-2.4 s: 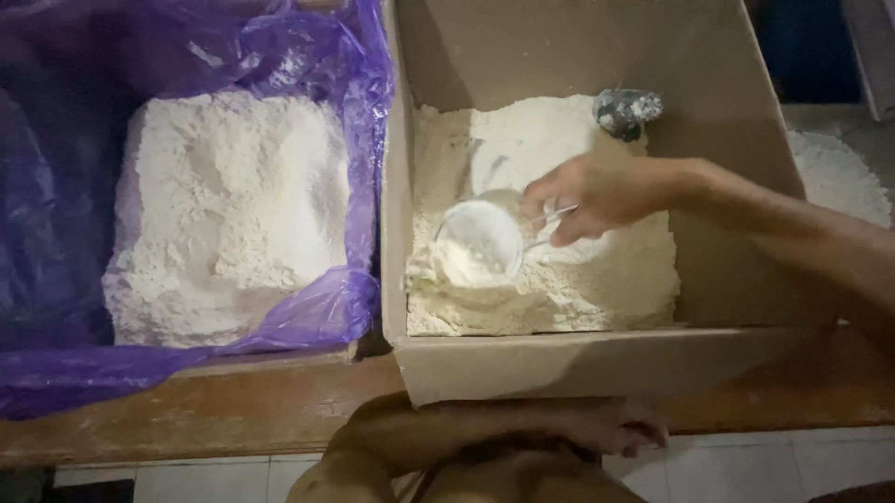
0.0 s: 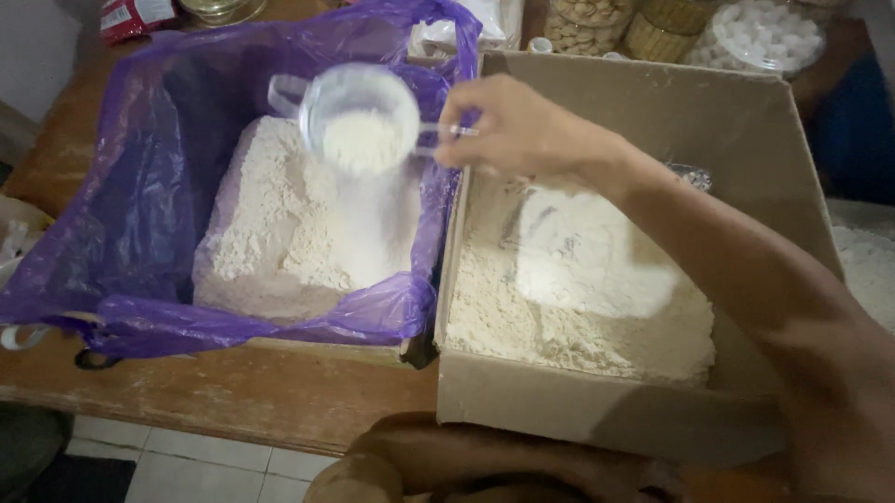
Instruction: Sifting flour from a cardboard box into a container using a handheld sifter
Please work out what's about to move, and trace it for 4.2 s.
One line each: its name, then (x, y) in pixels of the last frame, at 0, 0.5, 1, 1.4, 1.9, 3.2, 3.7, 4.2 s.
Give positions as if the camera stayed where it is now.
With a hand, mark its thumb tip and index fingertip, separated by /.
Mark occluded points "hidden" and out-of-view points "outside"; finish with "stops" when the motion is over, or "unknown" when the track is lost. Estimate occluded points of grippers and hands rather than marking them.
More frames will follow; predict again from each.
small metal mesh sifter: (368, 120) (370, 121) (368, 161) (369, 123) (367, 166) (366, 128) (368, 161) (361, 160)
right hand: (440, 161)/(447, 154) (442, 173)/(448, 164) (439, 183)/(451, 176) (443, 172)/(448, 166) (440, 178)/(452, 172) (445, 168)/(449, 162) (446, 175)/(449, 168) (442, 176)/(448, 168)

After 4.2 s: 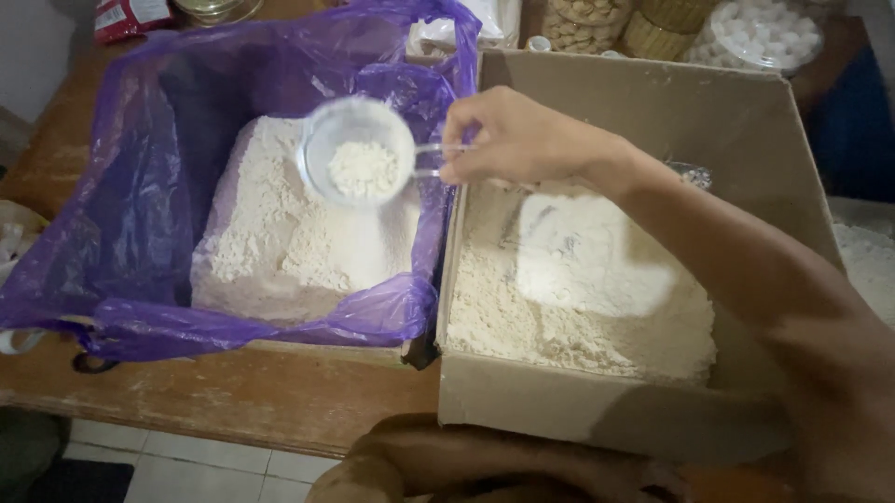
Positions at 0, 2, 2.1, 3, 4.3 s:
small metal mesh sifter: (364, 152) hidden (883, 210) (530, 232) (543, 201)

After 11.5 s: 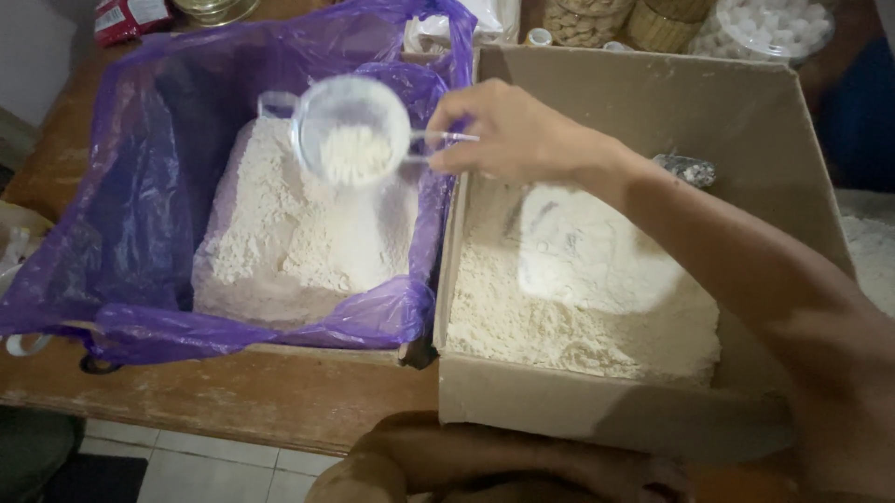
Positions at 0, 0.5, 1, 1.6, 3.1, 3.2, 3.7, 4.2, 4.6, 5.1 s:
small metal mesh sifter: (358, 131) (356, 136) (359, 146) outside (611, 213) (595, 215) (541, 224) (509, 260) (516, 309) (538, 249)
right hand: (439, 176)/(433, 165) (433, 172)/(433, 163) (452, 174)/(447, 170) outside (710, 230)/(701, 232) (687, 220)/(678, 228) (616, 235)/(588, 218) (583, 251)/(555, 252) (582, 317)/(573, 305) (619, 272)/(622, 270)

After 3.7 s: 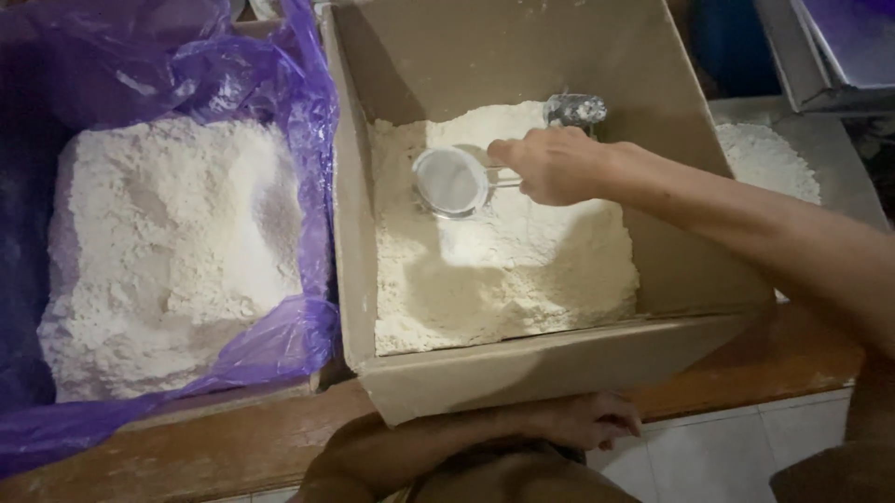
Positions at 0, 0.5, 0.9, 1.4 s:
small metal mesh sifter: (454, 182) (428, 228) (448, 277) (452, 211)
right hand: (531, 177)/(501, 165) (502, 202)/(474, 209) (514, 270)/(503, 259) (538, 217)/(541, 215)

